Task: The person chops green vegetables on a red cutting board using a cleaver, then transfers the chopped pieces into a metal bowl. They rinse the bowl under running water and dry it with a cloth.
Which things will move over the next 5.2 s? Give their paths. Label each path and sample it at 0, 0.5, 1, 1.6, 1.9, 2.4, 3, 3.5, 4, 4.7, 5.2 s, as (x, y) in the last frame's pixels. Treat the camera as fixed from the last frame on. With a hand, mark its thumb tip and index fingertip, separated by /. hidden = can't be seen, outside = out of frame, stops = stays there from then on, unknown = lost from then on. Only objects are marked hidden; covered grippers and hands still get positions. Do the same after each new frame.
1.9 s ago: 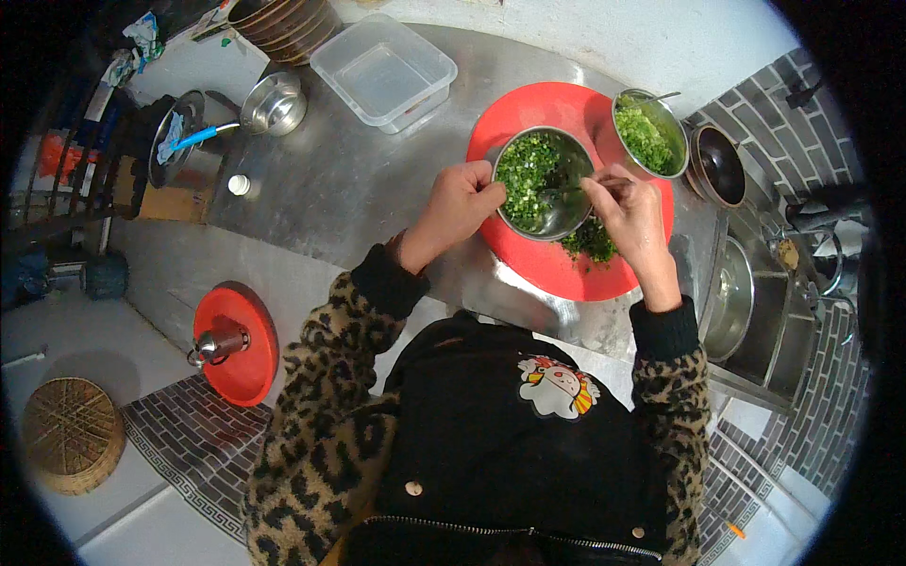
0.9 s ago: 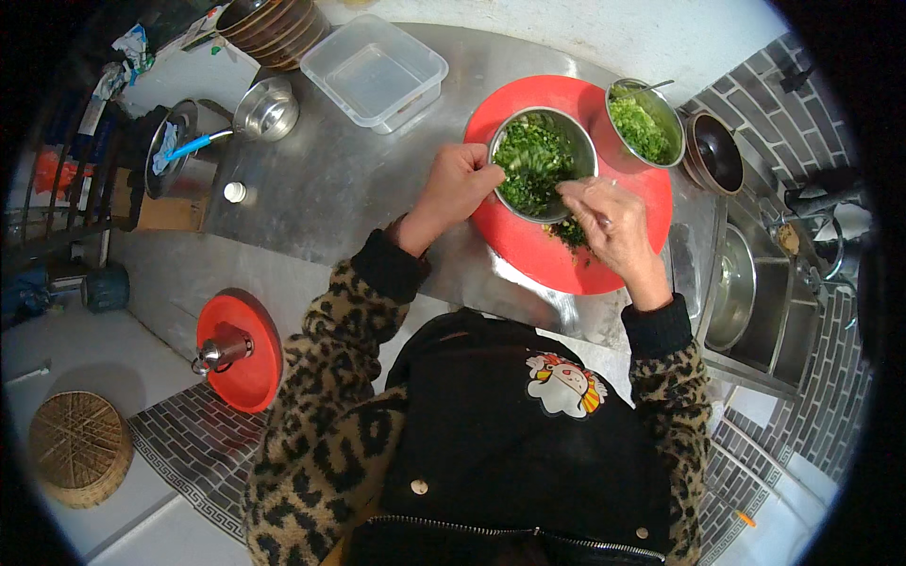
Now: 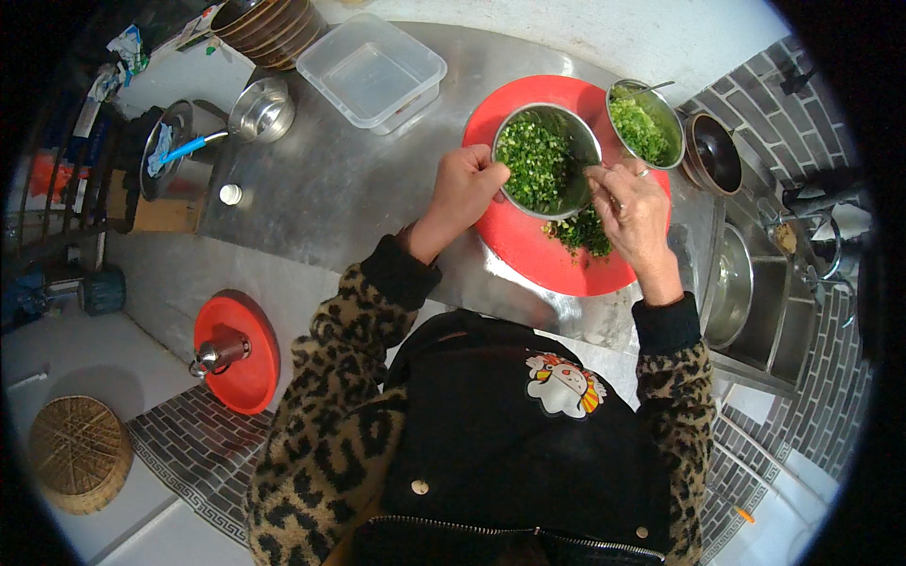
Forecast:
steel bowl of chopped scallions: (546, 161) (536, 139) (539, 142) (549, 150) stops
long steel spoon: (586, 171) (639, 188) (676, 203) (665, 146) stops
pile of chopped scallions: (582, 232) (582, 232) (582, 232) (582, 232) (654, 230) (651, 211) (575, 131) (544, 113) (540, 160) (542, 137) (540, 136)
left hand: (501, 168)/(496, 182) (500, 145)/(501, 151) (493, 150)/(489, 170) (570, 213)/(565, 202) (591, 194)/(579, 173) (601, 179)/(608, 180) (548, 88)/(549, 98) (529, 93)/(535, 102) (530, 99)/(533, 96) (530, 85)/(543, 81) (529, 95)/(543, 99)
right hand: (595, 186)/(591, 173) (594, 196)/(588, 183) (698, 221)/(690, 212) (668, 199)/(661, 192) (619, 201)/(612, 184) (627, 190)/(614, 182) (568, 96)/(554, 93) (546, 91)/(529, 90) (544, 97)/(540, 94) (556, 87)/(550, 80) (554, 112)/(549, 100)

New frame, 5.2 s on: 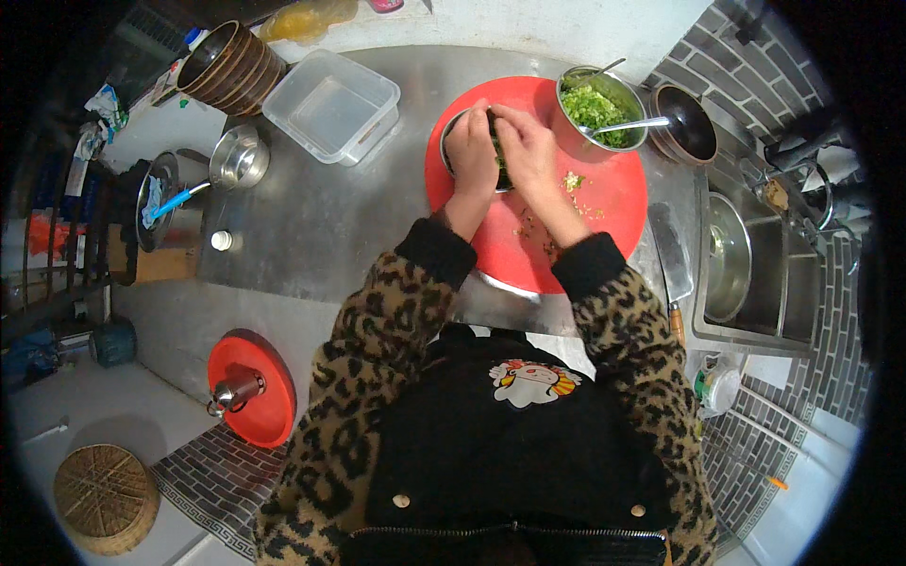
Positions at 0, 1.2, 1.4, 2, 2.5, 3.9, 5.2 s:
cleaver with wooden handle: (671, 262) (683, 270) (629, 236) (617, 251) (609, 277) (543, 189) (550, 179)
left hand: (475, 104)/(492, 105) (576, 227)/(583, 207) (548, 227)/(550, 202) (563, 252)/(555, 200) (569, 228)/(558, 189) (551, 134)/(544, 118) (538, 138)/(489, 84)
right hand: (503, 116)/(498, 105) (677, 330)/(686, 326) (662, 305)/(670, 297) (617, 319)/(623, 318) (600, 336)/(596, 343) (549, 270)/(549, 276) (555, 265)/(556, 268)

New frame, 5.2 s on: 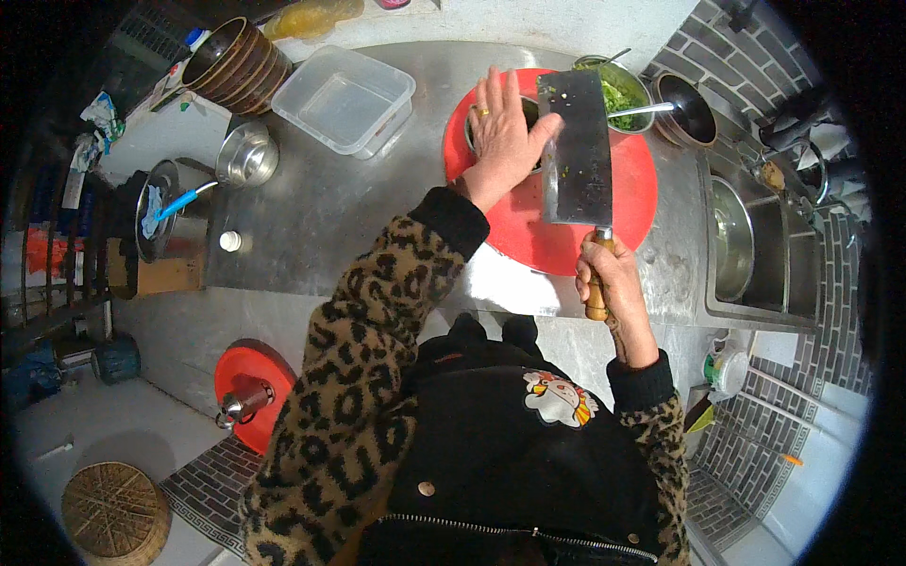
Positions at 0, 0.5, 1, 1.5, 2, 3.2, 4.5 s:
cleaver with wooden handle: (578, 158) (574, 165) (622, 179) (628, 209) (589, 226) (595, 216) (771, 333)
left hand: (556, 123)/(507, 73) (540, 93)/(510, 58) (543, 114)/(519, 127) (482, 103)/(479, 105) (478, 129)/(472, 149) (536, 162)/(553, 147) (734, 302)/(732, 299)
right hand: (585, 242)/(584, 246) (578, 261)/(581, 263) (618, 269)/(617, 272) (623, 296)/(627, 299) (608, 296)/(619, 288) (607, 318)/(608, 310) (750, 373)/(748, 372)

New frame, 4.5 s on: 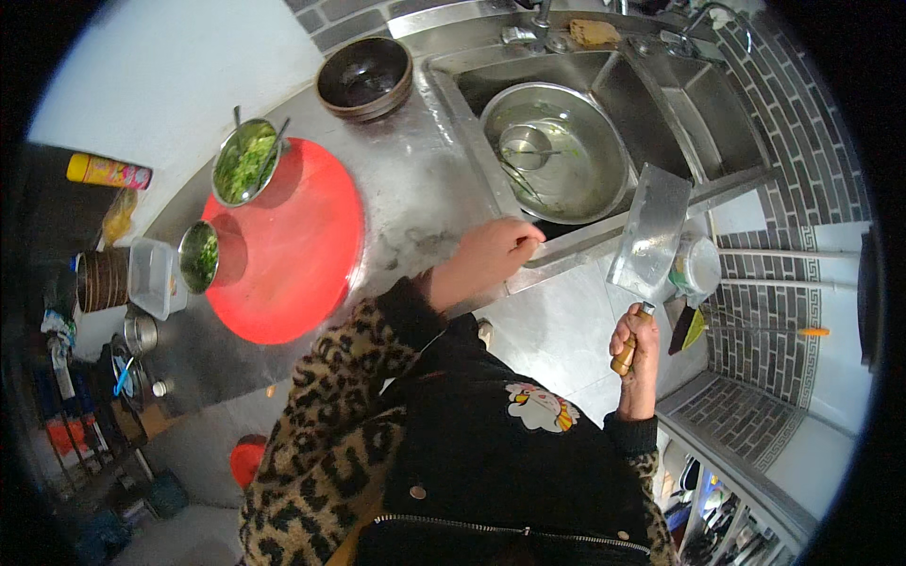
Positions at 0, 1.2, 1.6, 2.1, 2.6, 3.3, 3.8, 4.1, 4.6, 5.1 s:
cleaver with wooden handle: (648, 241) (633, 139) (613, 124) (540, 148) (523, 150) (602, 105) (606, 122) (592, 132) (465, 139) (416, 158)
small empty steel bowl: (525, 147) (525, 147) (522, 146) (537, 151) (533, 149) (545, 150) (532, 154) (496, 160) (476, 198) (490, 198)
small steel spoon: (532, 151) (532, 151) (532, 151) (541, 170) (536, 169) (541, 166) (533, 174) (497, 176) (478, 219) (492, 218)
left hand: (532, 244)/(536, 239) (564, 188)/(555, 181) (520, 171)/(523, 172) (523, 191)/(527, 192) (523, 194)/(523, 191) (527, 178)/(530, 182) (512, 179)/(520, 187) (478, 193)/(480, 190) (454, 235)/(456, 229) (471, 236)/(470, 221)
right hand: (632, 315)/(632, 313) (658, 201)/(660, 198) (642, 177)/(643, 178) (562, 186)/(567, 176) (552, 201)/(553, 193) (650, 148)/(632, 145) (638, 176)/(642, 177) (630, 178)/(635, 179) (539, 150)/(540, 135) (511, 137)/(503, 145)

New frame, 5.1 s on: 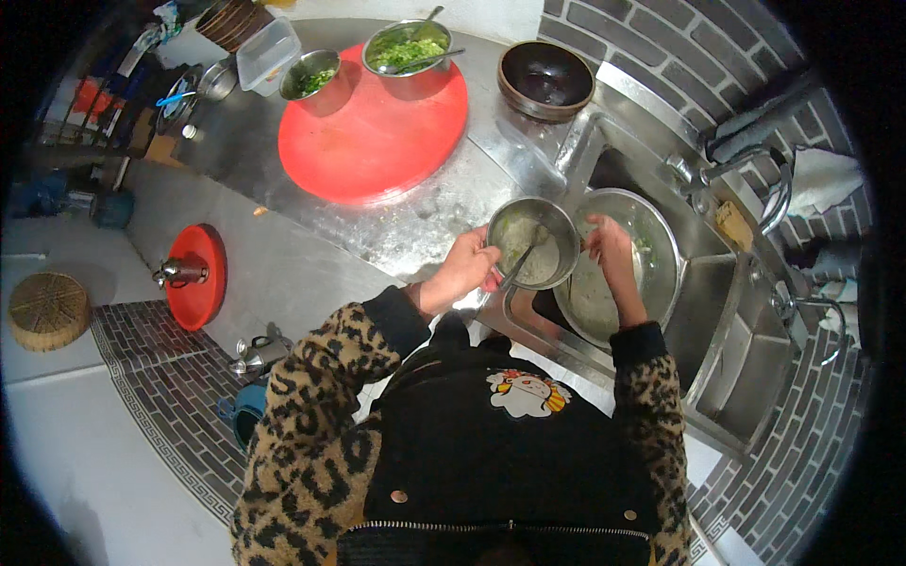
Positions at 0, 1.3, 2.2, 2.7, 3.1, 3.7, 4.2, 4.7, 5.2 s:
small empty steel bowl: (532, 243) (594, 294) (581, 292) stops
small steel spoon: (521, 259) hidden (614, 312) (574, 335) hidden hidden hidden hidden hidden
left hand: (496, 255)/(507, 246) (584, 295)/(592, 283) (568, 296)/(574, 279) (565, 297)/(572, 278) (564, 295)/(572, 275) (566, 297)/(576, 276) (566, 295)/(573, 278) (563, 295)/(570, 274) (567, 287)/(571, 258)
right hand: (597, 225)/(586, 224) (576, 298)/(577, 287) (562, 299)/(565, 294) (561, 295)/(562, 289) (554, 301)/(554, 293) (556, 296)/(555, 289) (556, 304)/(557, 303) (556, 303)/(554, 301) (561, 305)/(563, 301)

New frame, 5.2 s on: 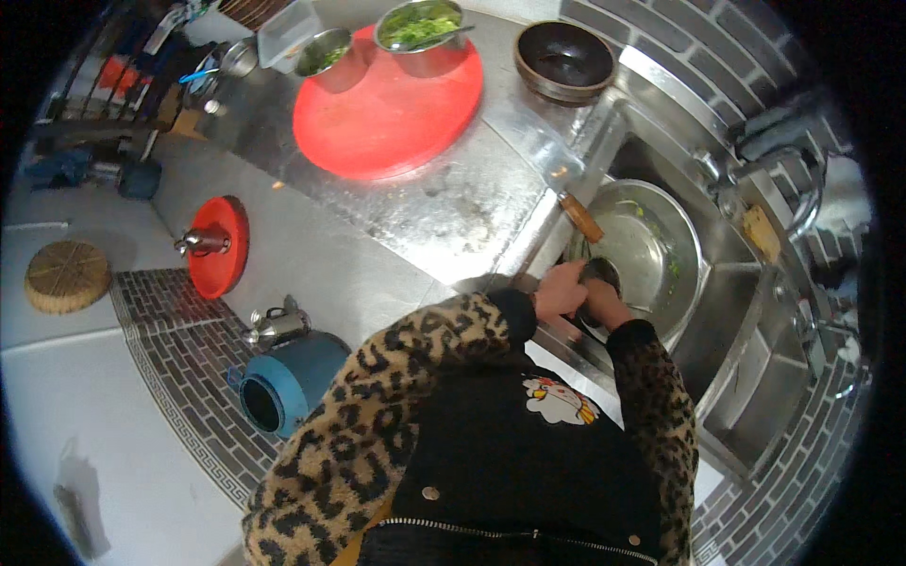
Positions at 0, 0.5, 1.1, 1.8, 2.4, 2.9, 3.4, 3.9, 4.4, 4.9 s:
small empty steel bowl: (597, 286) (596, 285) (596, 287) (674, 332) (677, 309) (704, 315) (679, 315) (698, 307) (692, 289) (680, 282)
small steel spoon: hidden hidden (639, 288) (680, 262) (700, 283) (723, 350) (720, 331) (725, 341) (711, 332) (695, 316)
left hand: (579, 279)/(586, 248) (579, 283)/(586, 263) (579, 283)/(585, 265) (650, 323)/(646, 328) (665, 327)/(666, 321) (689, 289)/(693, 273) (685, 281)/(687, 271) (725, 313)/(717, 311) (729, 314)/(719, 335) (716, 302)/(714, 303)
right hand: (575, 298)/(577, 294) (572, 297)/(575, 292) (624, 298)/(634, 294) (690, 280)/(690, 276) (701, 303)/(710, 281) (710, 343)/(720, 329) (706, 336)/(708, 312) (711, 332)/(718, 317) (701, 325)/(724, 309) (686, 319)/(710, 304)

